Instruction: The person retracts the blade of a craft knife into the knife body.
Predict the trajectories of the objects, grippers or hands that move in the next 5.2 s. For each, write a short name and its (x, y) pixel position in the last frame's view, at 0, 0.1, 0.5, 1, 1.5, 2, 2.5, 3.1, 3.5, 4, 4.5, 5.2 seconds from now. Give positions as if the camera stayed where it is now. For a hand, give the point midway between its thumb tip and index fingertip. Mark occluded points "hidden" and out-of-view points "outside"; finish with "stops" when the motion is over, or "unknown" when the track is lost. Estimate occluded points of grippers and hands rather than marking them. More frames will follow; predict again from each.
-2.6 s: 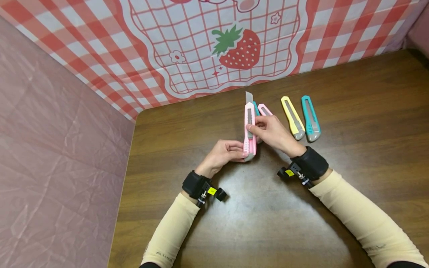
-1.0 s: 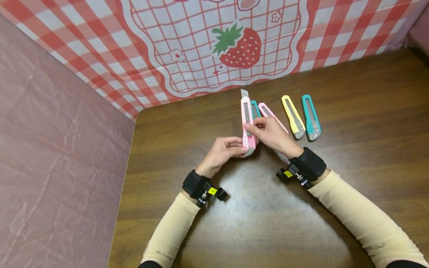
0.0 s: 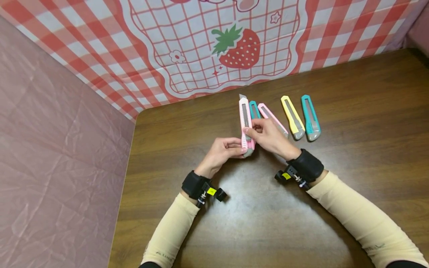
pink craft knife: (246, 127) (246, 125) (246, 125) (246, 124) (245, 124) (244, 123) (244, 123) (244, 124) (243, 123) (243, 124) (239, 125) (237, 128)
left hand: (250, 147) (250, 146) (249, 144) (250, 144) (250, 145) (247, 142) (246, 142) (247, 143) (247, 143) (245, 141) (241, 140) (238, 138)

